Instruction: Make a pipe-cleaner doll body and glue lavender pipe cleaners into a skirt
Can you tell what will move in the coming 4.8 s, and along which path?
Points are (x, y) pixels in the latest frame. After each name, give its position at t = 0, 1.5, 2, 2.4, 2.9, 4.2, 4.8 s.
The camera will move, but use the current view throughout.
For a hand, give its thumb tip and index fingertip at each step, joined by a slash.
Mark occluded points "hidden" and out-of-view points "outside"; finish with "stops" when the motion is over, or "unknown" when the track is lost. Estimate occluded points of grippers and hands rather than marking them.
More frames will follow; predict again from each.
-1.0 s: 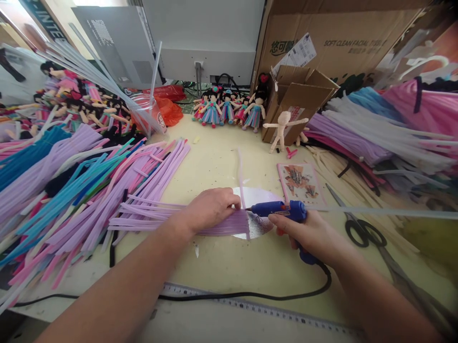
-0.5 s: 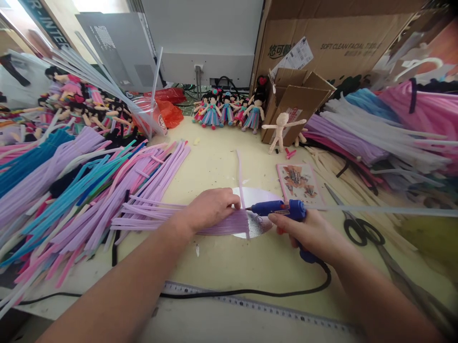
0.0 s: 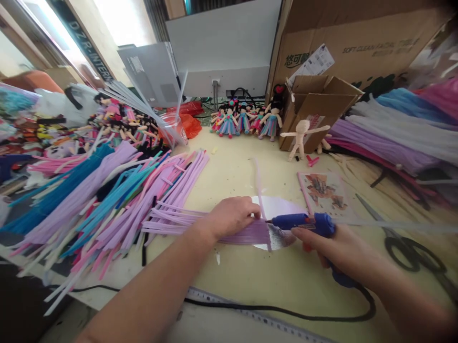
blue hot glue gun: (313, 226) (315, 216) (319, 215) (318, 216) (315, 219) stops
lavender pipe cleaner: hidden (172, 156) (216, 191) (210, 205) (209, 207) (205, 212) (205, 212)
left hand: (254, 217)/(257, 220) (172, 165)/(172, 164) (213, 189)/(220, 192) (245, 212)/(250, 210) (249, 211)/(250, 214) (251, 212)/(258, 214) (250, 213)/(257, 216)
right hand: (291, 227)/(304, 245) (298, 210)/(291, 220) (302, 209)/(297, 221) (299, 213)/(294, 224) (294, 217)/(294, 229) (293, 218)/(299, 232) (292, 219)/(300, 235)

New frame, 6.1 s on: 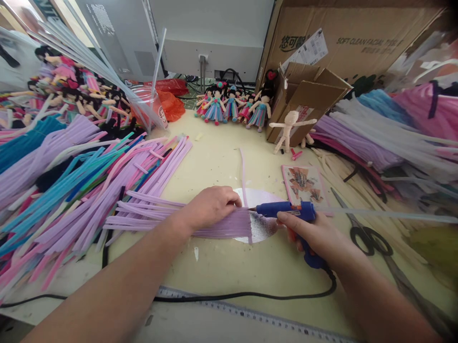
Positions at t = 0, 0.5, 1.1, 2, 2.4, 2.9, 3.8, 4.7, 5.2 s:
right hand: (276, 212)/(283, 227) (277, 212)/(282, 230) (282, 208)/(289, 231) (280, 211)/(290, 236) (281, 210)/(292, 235) (281, 210)/(291, 235) (281, 209)/(290, 234) (281, 209)/(291, 234) (276, 213)/(284, 234)

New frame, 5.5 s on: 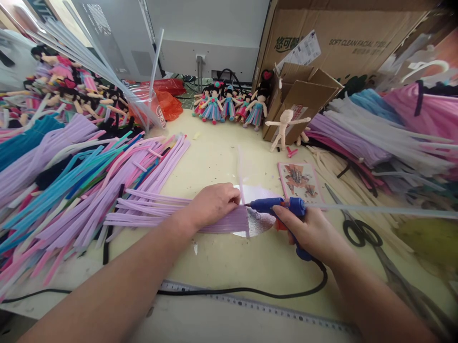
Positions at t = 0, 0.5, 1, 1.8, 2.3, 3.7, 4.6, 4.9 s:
blue hot glue gun: (288, 208) (288, 209) (289, 210) (290, 208) (297, 198) (285, 205) stops
left hand: (235, 203)/(237, 206) (235, 203)/(235, 207) (235, 203)/(236, 206) (236, 203)/(236, 206) (170, 151)/(171, 156) (165, 173)/(151, 171) (167, 161)/(152, 163) (160, 156)/(162, 160)
right hand: (274, 207)/(283, 227) (273, 208)/(283, 229) (275, 207)/(284, 229) (274, 205)/(286, 226) (284, 196)/(283, 215) (270, 202)/(268, 209) (272, 202)/(270, 214) (273, 202)/(270, 216)

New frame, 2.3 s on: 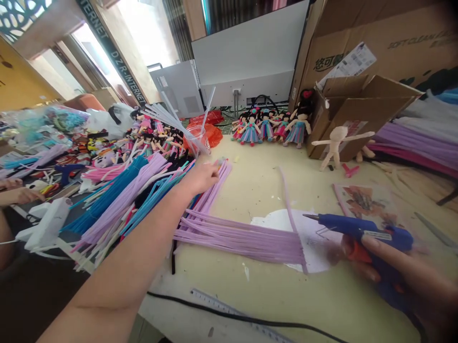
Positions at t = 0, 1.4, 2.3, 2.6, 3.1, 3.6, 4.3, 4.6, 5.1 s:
blue hot glue gun: (372, 236) (353, 242) (360, 245) (359, 245) (357, 244) (358, 245) (362, 243) (369, 251) (358, 229)
lavender pipe cleaner: hidden hidden hidden hidden (197, 184) (197, 180) (221, 162) (238, 217) (234, 217)
left hand: (218, 178)/(218, 181) (215, 197)/(205, 196) (216, 186)/(203, 188) (210, 182)/(210, 185) (201, 192)/(204, 187) (203, 187)/(203, 184) (244, 167)/(240, 170) (265, 227)/(265, 218) (275, 221)/(274, 223)
right hand: (352, 231)/(353, 255) (332, 237)/(330, 244) (335, 238)/(333, 251) (336, 238)/(334, 254) (333, 236)/(331, 248) (334, 238)/(332, 249) (336, 238)/(332, 250) (342, 250)/(334, 261) (332, 231)/(337, 249)

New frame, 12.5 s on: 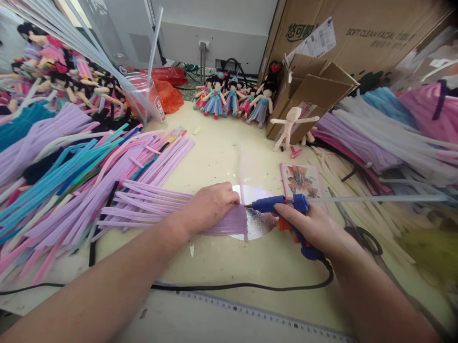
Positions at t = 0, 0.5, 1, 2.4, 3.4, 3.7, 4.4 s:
lavender pipe cleaner: hidden hidden hidden hidden hidden (145, 140) (183, 176)
left hand: (235, 202)/(238, 206) (235, 202)/(238, 206) (235, 202)/(238, 206) (234, 201)/(237, 205) (161, 156)/(157, 160) (154, 150)/(155, 143) (191, 177)/(192, 180)
right hand: (274, 205)/(282, 224) (275, 205)/(281, 222) (274, 206)/(280, 224) (273, 201)/(277, 219) (281, 189)/(274, 204) (280, 191)/(274, 202) (279, 192)/(274, 201)

